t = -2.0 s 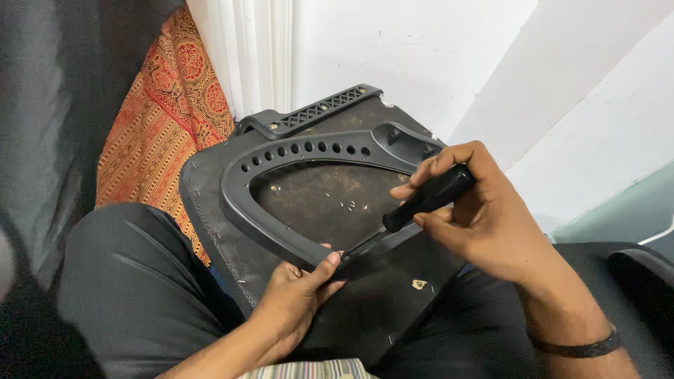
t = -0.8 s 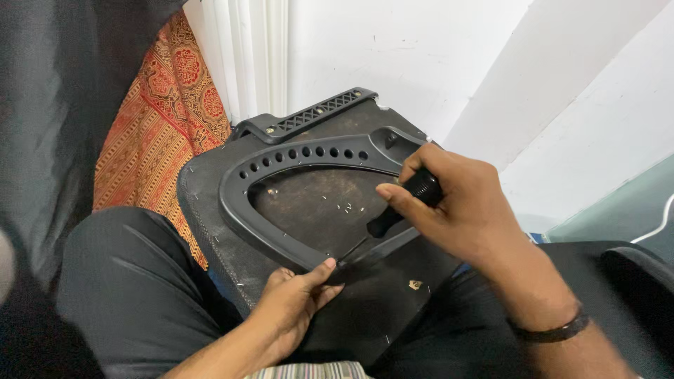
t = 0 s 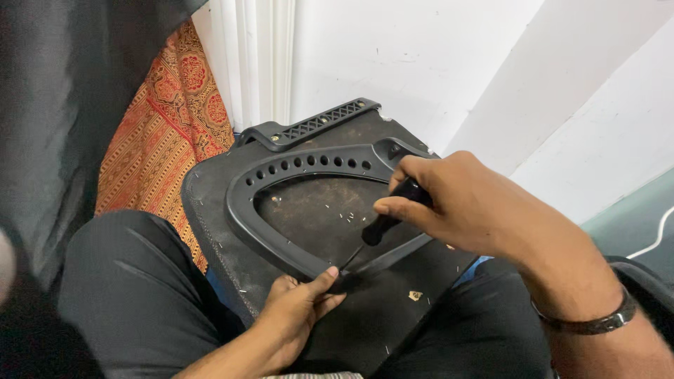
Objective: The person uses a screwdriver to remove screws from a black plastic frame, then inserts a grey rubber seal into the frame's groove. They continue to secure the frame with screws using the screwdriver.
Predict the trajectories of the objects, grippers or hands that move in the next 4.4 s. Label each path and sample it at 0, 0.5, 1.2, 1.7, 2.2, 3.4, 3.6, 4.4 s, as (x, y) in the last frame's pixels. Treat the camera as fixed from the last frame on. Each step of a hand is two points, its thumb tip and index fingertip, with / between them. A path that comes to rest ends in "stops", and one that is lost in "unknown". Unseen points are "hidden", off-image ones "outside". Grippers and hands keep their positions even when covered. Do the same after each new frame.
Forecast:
black-handled screwdriver: (383, 222) (383, 224) (388, 229) (384, 223) (375, 216) (421, 219) (415, 215) (298, 213)
small silver screw: (341, 272) (341, 272) (341, 273) (341, 271) (337, 268) (316, 265) stops
small silver screw: hidden hidden hidden hidden hidden (365, 222) (360, 221) (276, 231)
left hand: (332, 265)/(325, 277) (325, 271)/(323, 280) (324, 269)/(322, 278) (328, 264)/(324, 277) (317, 263)/(309, 280) (269, 236)/(274, 236) (269, 238)/(271, 235) (270, 239)/(265, 243)
right hand: (401, 213)/(412, 198) (372, 204)/(391, 192) (401, 221)/(402, 211) (393, 224)/(398, 212) (367, 216)/(375, 199) (370, 222)/(371, 219) (363, 220)/(363, 214) (281, 231)/(276, 225)

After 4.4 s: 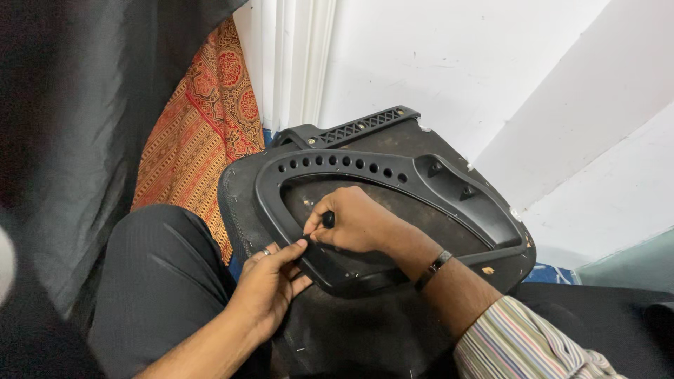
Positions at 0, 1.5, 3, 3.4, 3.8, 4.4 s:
black-handled screwdriver: (331, 219) (358, 232) (365, 247) stops
left hand: (300, 243)/(295, 246) (302, 249)/(292, 253) (305, 248)/(307, 246) (305, 248)/(308, 245) (305, 249)/(308, 245) (303, 241)/(313, 242)

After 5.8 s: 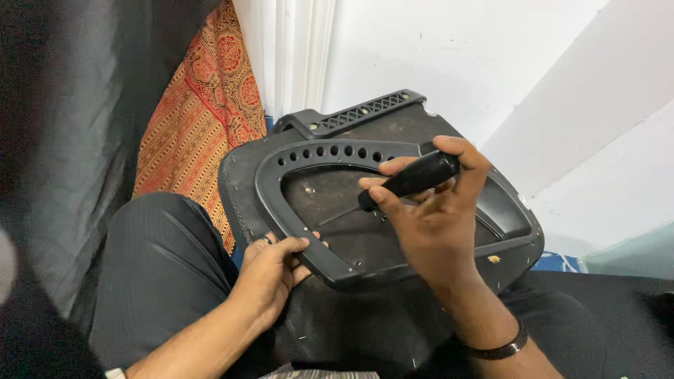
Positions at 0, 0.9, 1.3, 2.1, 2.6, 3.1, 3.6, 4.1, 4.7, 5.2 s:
black-handled screwdriver: (396, 186) (370, 195) (370, 194) (375, 198) (371, 199) (370, 198) (368, 196) (359, 190) (348, 180) (343, 177)
black plastic armrest frame: (373, 162) (372, 162) (372, 163) (373, 163) (374, 162) (375, 163) (374, 163) (359, 159) (343, 155) (340, 158)
right hand: (377, 190)/(431, 141) (355, 198)/(399, 153) (357, 197)/(398, 156) (361, 200)/(404, 158) (355, 202)/(403, 160) (358, 195)/(404, 158) (353, 194)/(399, 152) (350, 191)/(373, 161) (345, 177)/(337, 142) (339, 191)/(330, 129)

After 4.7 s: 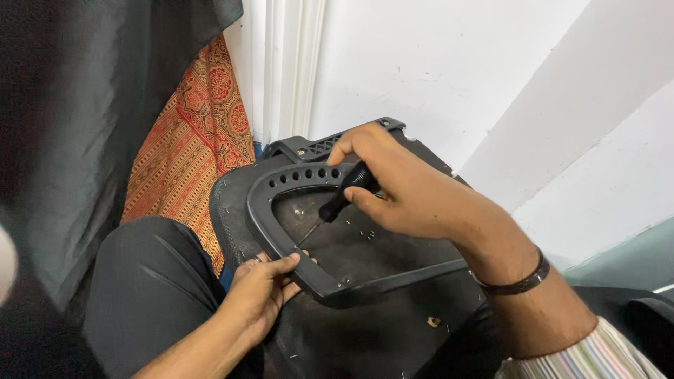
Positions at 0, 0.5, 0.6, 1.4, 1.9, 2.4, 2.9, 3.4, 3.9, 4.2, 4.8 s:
black-handled screwdriver: (339, 200) (334, 197) (333, 201) (324, 199) (332, 209) (326, 200) (328, 192) (339, 189) (375, 275) (394, 289) (417, 215)
black plastic armrest frame: (335, 177) (331, 180) (322, 180) (320, 180) (323, 180) (312, 182) (316, 181) (322, 179) (374, 191) (373, 198) (373, 197)
small silver screw: (296, 246) (295, 248) (296, 248) (295, 247) (296, 249) (299, 248) (301, 245) (302, 245) (312, 260) (318, 268) (327, 281)
left hand: (293, 256)/(298, 254) (292, 258)/(295, 257) (292, 258)/(297, 255) (294, 255)/(299, 256) (294, 258)/(298, 256) (295, 260)/(299, 257) (296, 257)/(296, 256) (296, 256)/(300, 255) (290, 239)/(318, 266) (282, 234)/(284, 248) (264, 229)/(285, 242)
right hand: (336, 197)/(329, 166) (332, 210)/(323, 155) (334, 202)/(330, 177) (321, 208)/(300, 161) (346, 195)/(359, 191) (317, 206)/(307, 175) (320, 195)/(315, 157) (331, 151)/(353, 139) (320, 296)/(324, 259) (332, 319)/(338, 284) (406, 223)/(399, 218)

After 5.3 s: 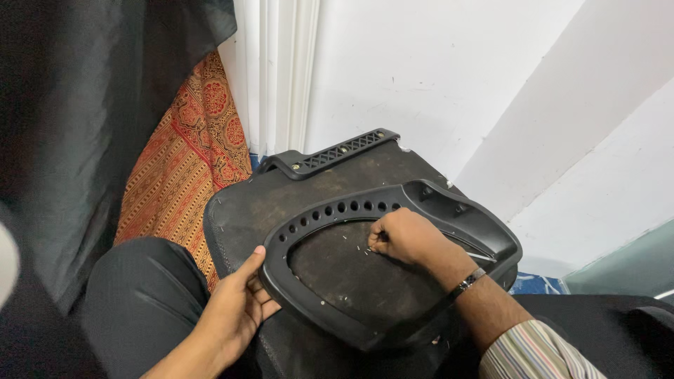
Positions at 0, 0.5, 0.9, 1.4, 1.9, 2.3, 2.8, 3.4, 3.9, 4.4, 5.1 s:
black-handled screwdriver: (427, 244) (426, 243) (376, 260) (351, 280) (346, 279) (356, 230) (363, 213) (346, 216) (340, 220) (325, 214) (328, 215)
black plastic armrest frame: (368, 212) (367, 212) (389, 205) (369, 212) (370, 213) (328, 215) (329, 214) (315, 219) (312, 217) (303, 221) (305, 220)
small silver screw: (370, 248) (375, 239) (313, 233) (289, 257) (289, 260) (287, 255) (290, 254) (287, 253) stops
left hand: (259, 249)/(284, 265) (258, 251)/(282, 266) (260, 249)/(274, 257) (263, 252)/(278, 261) (263, 252)/(275, 263) (264, 250)/(269, 263) (264, 250)/(276, 260) (262, 251)/(276, 260) (259, 250)/(272, 257) stops
right hand: (376, 247)/(376, 244) (373, 235)/(379, 235) (321, 234)/(318, 236) (294, 257)/(294, 262) (290, 256)/(298, 261) (340, 214)/(336, 182) (362, 206)/(392, 164) (340, 215)/(368, 174) (329, 219)/(362, 199) (321, 217)/(321, 186) (326, 198)/(346, 197)

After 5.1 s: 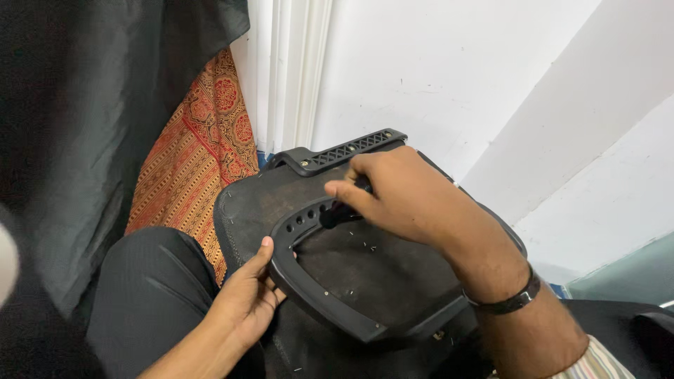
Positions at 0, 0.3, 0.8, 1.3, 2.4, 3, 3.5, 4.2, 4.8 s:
black-handled screwdriver: (338, 212) (337, 206) (335, 207) (341, 209) (336, 205) (344, 211) (344, 211) (389, 154) (421, 365)
black plastic armrest frame: (313, 217) (310, 218) (311, 219) (314, 219) (311, 221) (321, 217) (317, 222) (373, 209) (383, 226)
left hand: (266, 242)/(283, 249) (266, 244)/(283, 250) (266, 244)/(282, 251) (266, 245)/(283, 253) (269, 248)/(282, 257) (272, 248)/(285, 256) (274, 248)/(286, 258) (273, 245)/(287, 256) (290, 252)/(303, 273)
right hand: (337, 195)/(357, 195) (348, 213)/(356, 199) (335, 192)/(363, 183) (332, 214)/(345, 187) (342, 217)/(341, 190) (352, 193)/(378, 196) (339, 214)/(355, 200) (397, 135)/(418, 122) (319, 364)/(315, 309)

